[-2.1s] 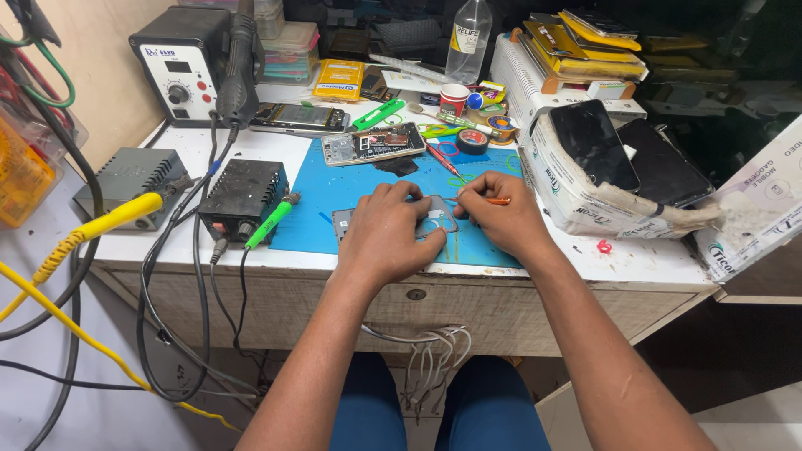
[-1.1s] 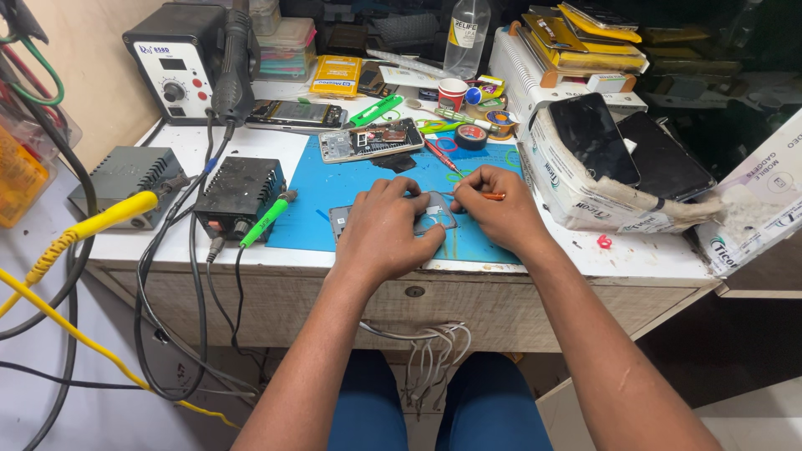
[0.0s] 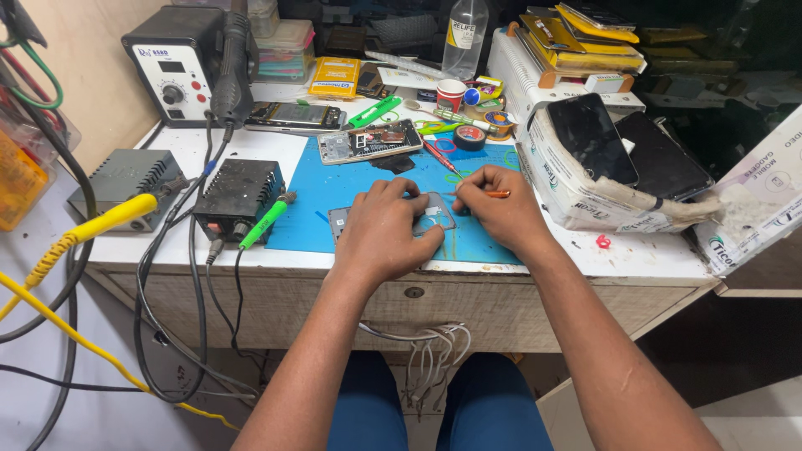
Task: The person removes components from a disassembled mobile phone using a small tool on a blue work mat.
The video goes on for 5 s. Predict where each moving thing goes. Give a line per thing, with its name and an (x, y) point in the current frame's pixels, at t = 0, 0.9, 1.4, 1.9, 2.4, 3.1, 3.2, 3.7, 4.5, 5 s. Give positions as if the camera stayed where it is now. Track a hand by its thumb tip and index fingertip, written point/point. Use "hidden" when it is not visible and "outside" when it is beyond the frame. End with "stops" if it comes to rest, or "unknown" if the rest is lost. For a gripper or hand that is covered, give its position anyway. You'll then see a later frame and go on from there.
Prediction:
grey phone back frame: (391, 219) (390, 219) (390, 218) (391, 219) (390, 220) (388, 214) (389, 214) (387, 212) (384, 206) (385, 199)
orange-handled precision tool: (481, 194) (476, 196) (479, 195) (478, 194) (480, 186) (469, 182) (464, 181) (475, 171) (495, 206) (488, 217)
left hand: (435, 232)/(425, 204) (435, 232)/(425, 202) (434, 232)/(424, 204) (434, 232)/(424, 205) (439, 232)/(415, 174) (435, 236)/(419, 167) (434, 235)/(420, 168) (432, 232)/(421, 171) (439, 230)/(427, 210) (433, 224)/(430, 217)
right hand: (459, 187)/(460, 193) (456, 189)/(458, 196) (458, 188)/(460, 195) (458, 188)/(460, 196) (460, 176)/(453, 174) (445, 188)/(452, 180) (446, 188)/(454, 180) (445, 178)/(460, 182) (475, 197)/(466, 186) (465, 213)/(464, 220)

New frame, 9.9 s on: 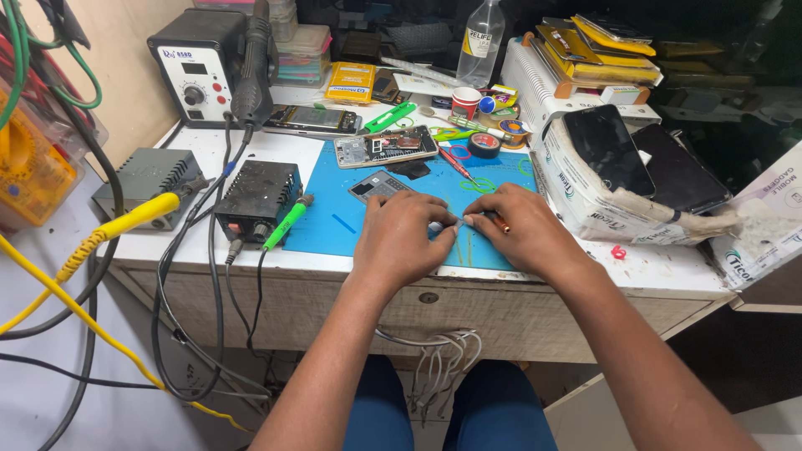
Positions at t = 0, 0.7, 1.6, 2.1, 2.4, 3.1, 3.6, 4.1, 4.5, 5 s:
grey phone back frame: (403, 205) (411, 206) (424, 202) stops
orange-handled precision tool: (494, 219) (532, 214) (508, 236) stops
left hand: (452, 233)/(449, 228) (432, 237)/(450, 212) (446, 239)/(448, 196) (448, 233)/(448, 221) (448, 231)/(448, 217) (450, 231)/(452, 222) stops
right hand: (471, 223)/(471, 216) (497, 212)/(500, 207) (483, 234)/(482, 233) (480, 234)/(480, 238) stops

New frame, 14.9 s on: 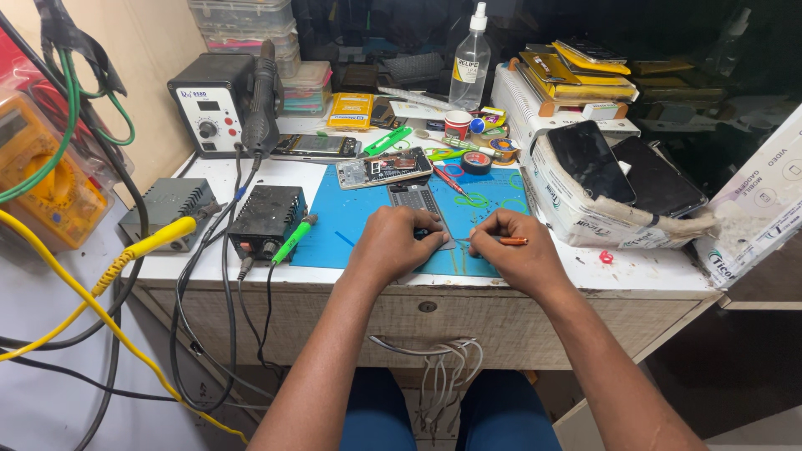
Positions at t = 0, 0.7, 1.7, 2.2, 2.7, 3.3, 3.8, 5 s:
orange-handled precision tool: (494, 241) (484, 240) (473, 252) (503, 230) (488, 233) (480, 251) (508, 227) (493, 239)
right hand: (476, 237)/(476, 242) (457, 243)/(457, 236) (463, 245)/(471, 239) (475, 232)/(475, 221) (470, 229)/(482, 225) (461, 250)/(460, 240) (485, 227)/(497, 226) (470, 237)/(473, 241)

